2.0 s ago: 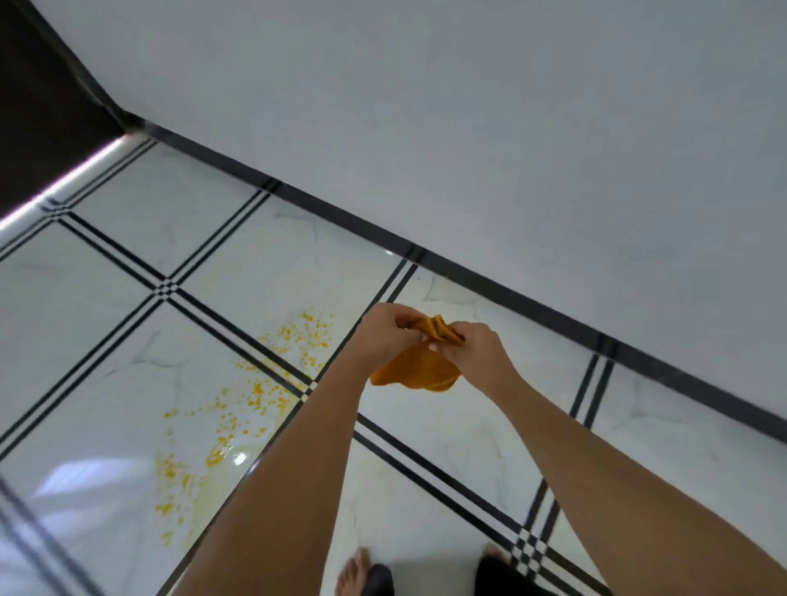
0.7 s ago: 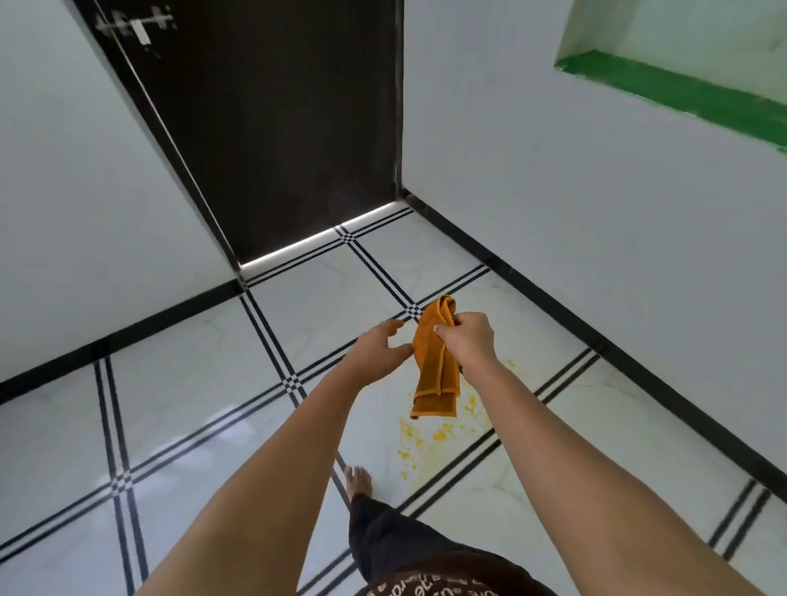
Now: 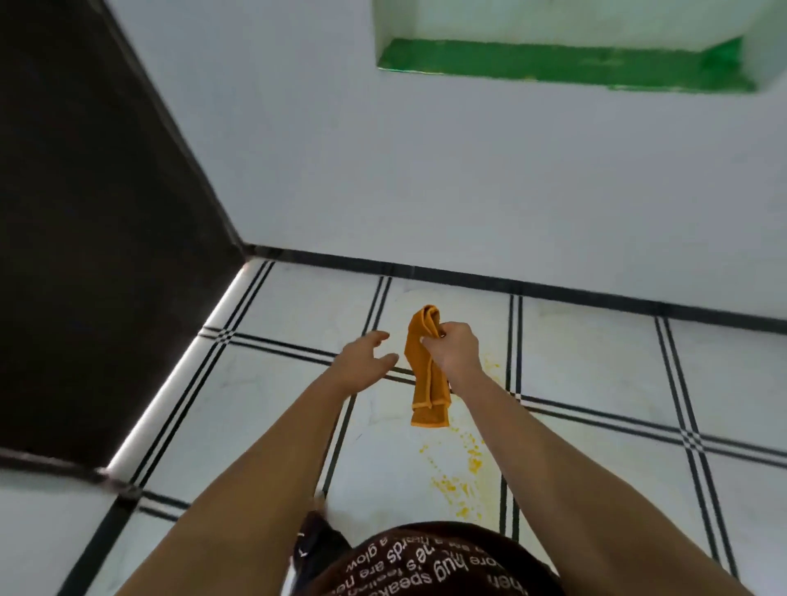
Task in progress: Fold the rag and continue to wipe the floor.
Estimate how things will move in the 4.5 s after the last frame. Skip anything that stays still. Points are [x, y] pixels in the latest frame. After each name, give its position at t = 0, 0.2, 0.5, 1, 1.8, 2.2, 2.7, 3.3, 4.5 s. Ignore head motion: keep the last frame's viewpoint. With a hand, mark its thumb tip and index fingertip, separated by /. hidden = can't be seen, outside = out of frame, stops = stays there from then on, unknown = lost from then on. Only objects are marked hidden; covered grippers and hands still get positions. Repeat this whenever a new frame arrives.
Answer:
orange rag: [427, 369] [417, 357] [432, 387] [448, 437] [465, 473] [486, 500] [466, 502] [497, 508] [493, 413]
left hand: [397, 354]/[386, 332] [388, 335]/[386, 315] [415, 363]/[421, 347] [440, 414]/[445, 402] [431, 437]/[439, 422] [447, 453]/[458, 440] [460, 467]/[472, 454] [456, 466]/[469, 454] [450, 373]/[451, 357]
right hand: [428, 338]/[427, 348] [431, 331]/[424, 340] [453, 371]/[449, 374] [463, 435]/[461, 437] [454, 456]/[472, 454] [480, 479]/[500, 486] [454, 489]/[468, 480] [492, 488]/[511, 491] [483, 398]/[497, 394]

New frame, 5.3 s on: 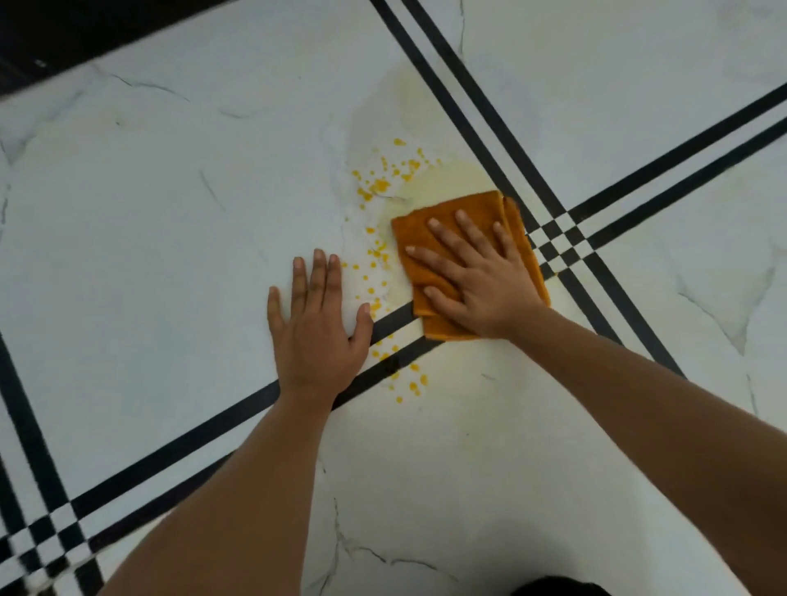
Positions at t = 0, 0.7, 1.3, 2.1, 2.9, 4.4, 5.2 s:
orange rag: [467, 262] [451, 210] [372, 135] [360, 186] [400, 341] [544, 319] [515, 336]
left hand: [361, 306]/[327, 262] [346, 284]/[316, 256] [294, 244]/[254, 211] [308, 214]/[269, 189] [440, 373]/[430, 308] [546, 307]/[538, 263] [508, 266]/[489, 237]
right hand: [429, 285]/[415, 241] [415, 233]/[400, 185] [322, 148]/[323, 103] [406, 184]/[415, 150] [513, 323]/[517, 281] [576, 296]/[596, 282] [553, 305]/[562, 289]

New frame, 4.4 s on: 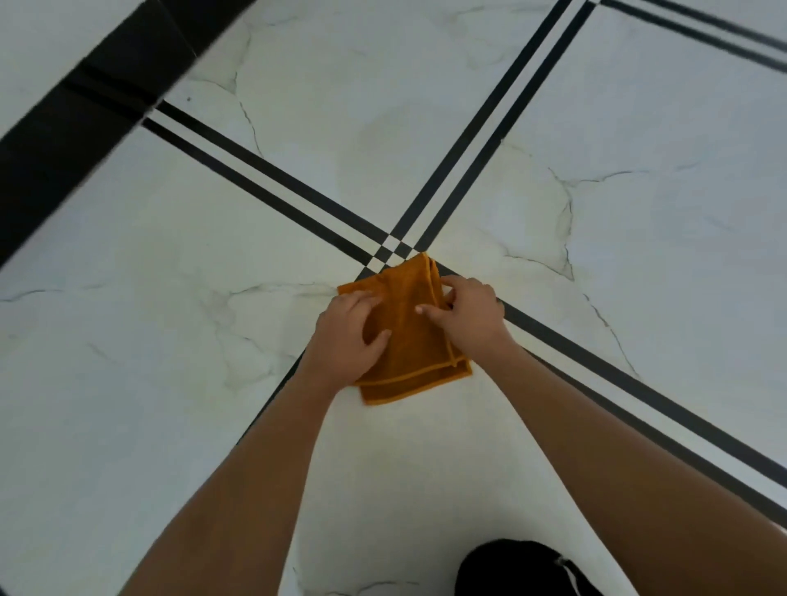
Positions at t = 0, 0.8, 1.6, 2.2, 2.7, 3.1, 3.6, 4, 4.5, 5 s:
orange rag: [403, 329] [374, 358] [504, 271] [616, 294] [577, 416] [553, 445] [502, 349] [402, 366] [346, 409] [303, 346]
left hand: [394, 322]/[378, 287] [331, 312]/[316, 293] [392, 339]/[374, 303] [479, 377]/[462, 331] [486, 381]/[470, 335] [467, 425]/[450, 376] [408, 439]/[381, 395] [326, 467]/[288, 432] [273, 468]/[243, 439] [274, 480]/[248, 448]
right hand: [415, 301]/[437, 278] [381, 324]/[395, 304] [476, 274]/[484, 240] [584, 290]/[583, 259] [548, 426]/[538, 384] [524, 461]/[512, 416] [470, 356]/[474, 318] [374, 379]/[368, 339] [327, 433]/[308, 397] [279, 367]/[267, 331]

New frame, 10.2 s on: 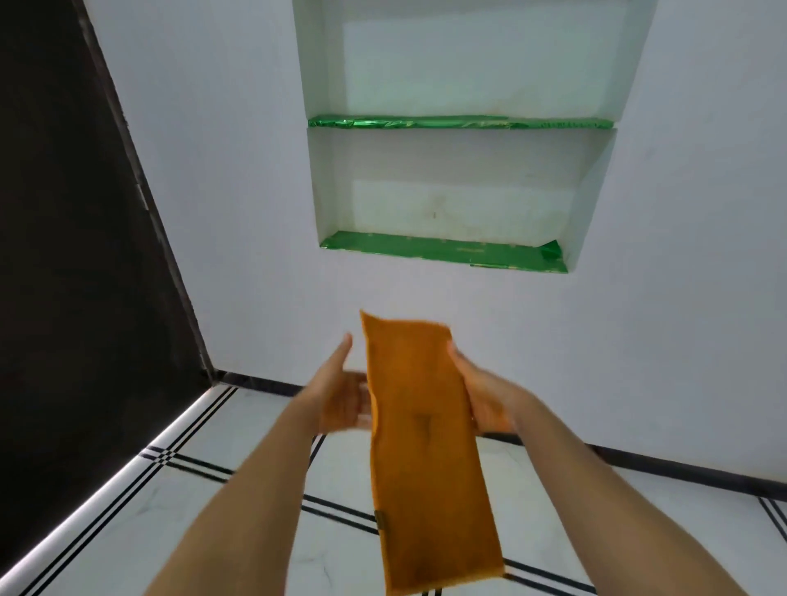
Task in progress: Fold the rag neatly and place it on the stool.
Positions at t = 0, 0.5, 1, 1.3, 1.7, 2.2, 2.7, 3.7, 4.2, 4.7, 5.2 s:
orange rag: [428, 449] [412, 425] [416, 389] [423, 401] [419, 410] [426, 414] [421, 414] outside hidden hidden hidden
left hand: [355, 329]/[388, 381] [382, 388]/[371, 364] [381, 350]/[380, 353] [401, 338]/[399, 358] [400, 378]/[387, 342] [403, 400]/[398, 386] [401, 374]/[387, 373] outside unknown
right hand: [438, 346]/[426, 385] [440, 410]/[452, 371] [438, 356]/[447, 356] [446, 329]/[446, 335] [425, 407]/[422, 373] [422, 385]/[433, 384] [410, 394]/[416, 382] outside unknown

